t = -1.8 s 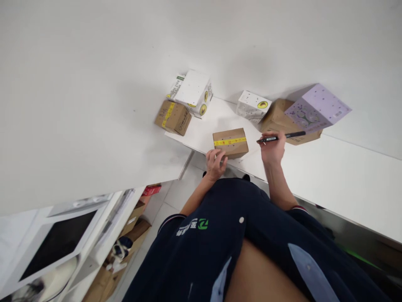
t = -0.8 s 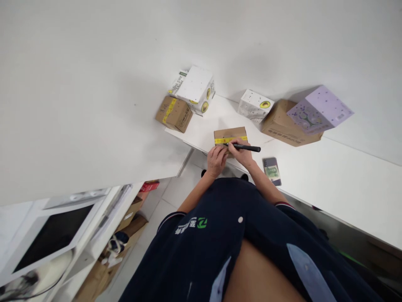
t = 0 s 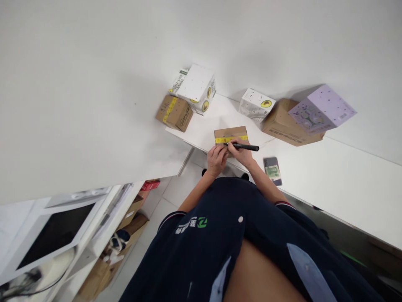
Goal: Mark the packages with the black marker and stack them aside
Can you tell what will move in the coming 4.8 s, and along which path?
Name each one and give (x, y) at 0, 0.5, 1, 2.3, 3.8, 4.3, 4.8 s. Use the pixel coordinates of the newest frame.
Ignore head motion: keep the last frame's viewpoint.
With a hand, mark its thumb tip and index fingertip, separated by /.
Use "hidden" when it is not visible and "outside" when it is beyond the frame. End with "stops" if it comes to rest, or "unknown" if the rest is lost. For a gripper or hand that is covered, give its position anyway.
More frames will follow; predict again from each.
black marker: (242, 146) (242, 146) (268, 139) (242, 156) stops
smartphone: (273, 170) (273, 170) (273, 170) (271, 168) hidden (232, 157) (237, 155)
right hand: (228, 142)/(230, 145) (228, 142)/(230, 145) (257, 131)/(254, 138) (264, 172)/(275, 170) unknown

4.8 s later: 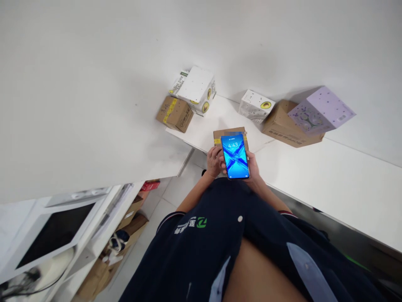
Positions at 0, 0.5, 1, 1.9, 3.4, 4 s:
long brown cardboard box with yellow tape: (231, 138) (231, 142) (229, 142) (215, 128) (246, 116) (246, 116)
square brown box with yellow tape and shipping label: (175, 114) (175, 114) (175, 114) (175, 114) (199, 134) (230, 145)
black marker: (241, 157) (241, 157) (241, 157) (241, 157) (242, 147) (247, 150)
smartphone: (236, 156) (275, 156) (276, 163) stops
left hand: (226, 155)/(226, 151) (226, 155)/(225, 150) (224, 155)/(223, 150) (199, 149)/(199, 146) (204, 149)/(192, 132) (229, 162)/(219, 141)
right hand: (245, 149)/(228, 152) (270, 161)/(280, 155) (253, 160)/(264, 148) (221, 142)/(226, 119) (241, 153)/(246, 151) (245, 154)/(248, 153)

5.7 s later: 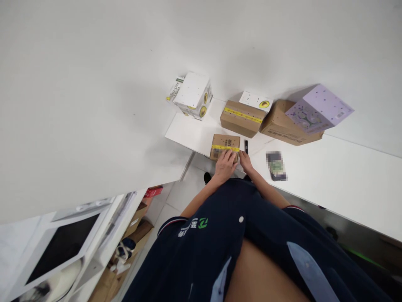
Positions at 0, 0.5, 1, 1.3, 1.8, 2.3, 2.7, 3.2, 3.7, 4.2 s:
square brown box with yellow tape and shipping label: (225, 148) (224, 148) (222, 140) (224, 140) (221, 138) (226, 139) (226, 152) stops
left hand: (237, 162)/(235, 153) (215, 153)/(211, 148) (213, 158)/(207, 151) (213, 159)/(208, 150) (224, 158)/(222, 149) (208, 158)/(212, 163) (209, 165)/(207, 170) (209, 161)/(210, 168) (213, 159)/(212, 152) (214, 162)/(215, 154)
right hand: (238, 150)/(234, 152) (235, 148)/(236, 146) (235, 153)/(235, 140) (237, 154)/(237, 141) (238, 157)/(235, 149) (242, 155)/(243, 144) (242, 156)/(245, 155) (242, 155)/(244, 153) (241, 156)/(241, 147) (245, 150)/(244, 147)

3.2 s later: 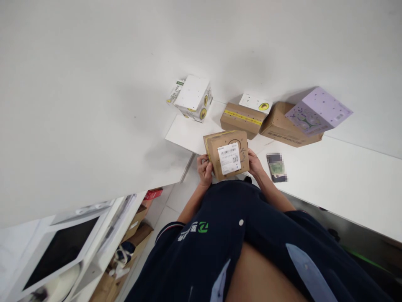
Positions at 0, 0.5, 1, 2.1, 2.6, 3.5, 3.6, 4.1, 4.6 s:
black marker: (247, 148) (247, 148) (247, 154) (237, 148) (233, 146) (227, 147) (226, 147) (239, 147) (249, 155)
left hand: (210, 163)/(210, 170) (213, 161)/(212, 154) (215, 164)/(215, 156) (234, 157)/(232, 147) (235, 156)/(231, 145) (234, 156)/(231, 145) stops
right hand: (242, 157)/(245, 155) (241, 157)/(242, 149) (245, 152)/(244, 148) (234, 141)/(232, 139) (230, 141)/(231, 142) (229, 141)/(230, 142) (229, 141)/(229, 142) (238, 137)/(239, 140) (248, 156)/(250, 161)

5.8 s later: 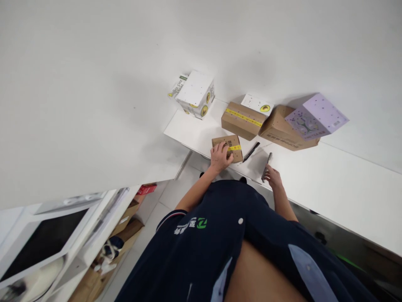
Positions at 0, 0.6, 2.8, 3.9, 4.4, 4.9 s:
square brown box with yellow tape and shipping label: (227, 149) (225, 148) (221, 147) (228, 149) (228, 144) (267, 101)
smartphone: (267, 167) (246, 150) (235, 156) (274, 169) stops
left hand: (231, 155)/(229, 147) (230, 156)/(229, 147) (231, 152)/(230, 147) (229, 153)/(227, 146) (220, 149)/(216, 139) (249, 146)/(251, 137)
right hand: (265, 163)/(265, 168) (254, 143)/(238, 145) (242, 150)/(229, 152) (253, 158)/(254, 157) (239, 151)/(239, 148) (268, 127)/(266, 129)

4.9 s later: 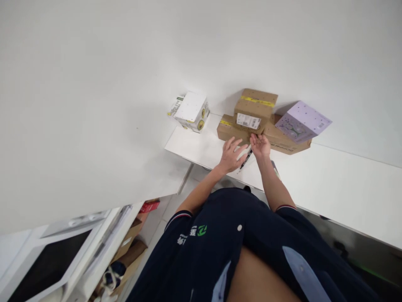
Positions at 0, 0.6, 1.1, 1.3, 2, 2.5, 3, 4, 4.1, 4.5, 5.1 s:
large white box with yellow logos: (192, 110) (193, 109) (196, 114) (195, 129) (216, 159) (221, 159) (222, 157) (220, 158) (220, 158) (220, 158) (221, 163)
left hand: (244, 153)/(245, 145) (199, 122)/(185, 111) (200, 128)/(188, 117) (200, 146)/(188, 133) (209, 167)/(196, 156) (212, 162)/(205, 153) (212, 159)/(205, 154) (211, 165)/(201, 156) (211, 166)/(201, 158) (210, 170)/(201, 162) (207, 164)/(205, 165)
right hand: (262, 134)/(260, 136) (255, 168)/(255, 168) (258, 174)/(258, 174) (252, 169)/(251, 169) (235, 160)/(235, 159) (237, 156)/(240, 159) (234, 156)/(238, 154) (235, 164)/(238, 154) (235, 165)/(238, 156) (235, 171)/(238, 162) (237, 163)/(237, 165)

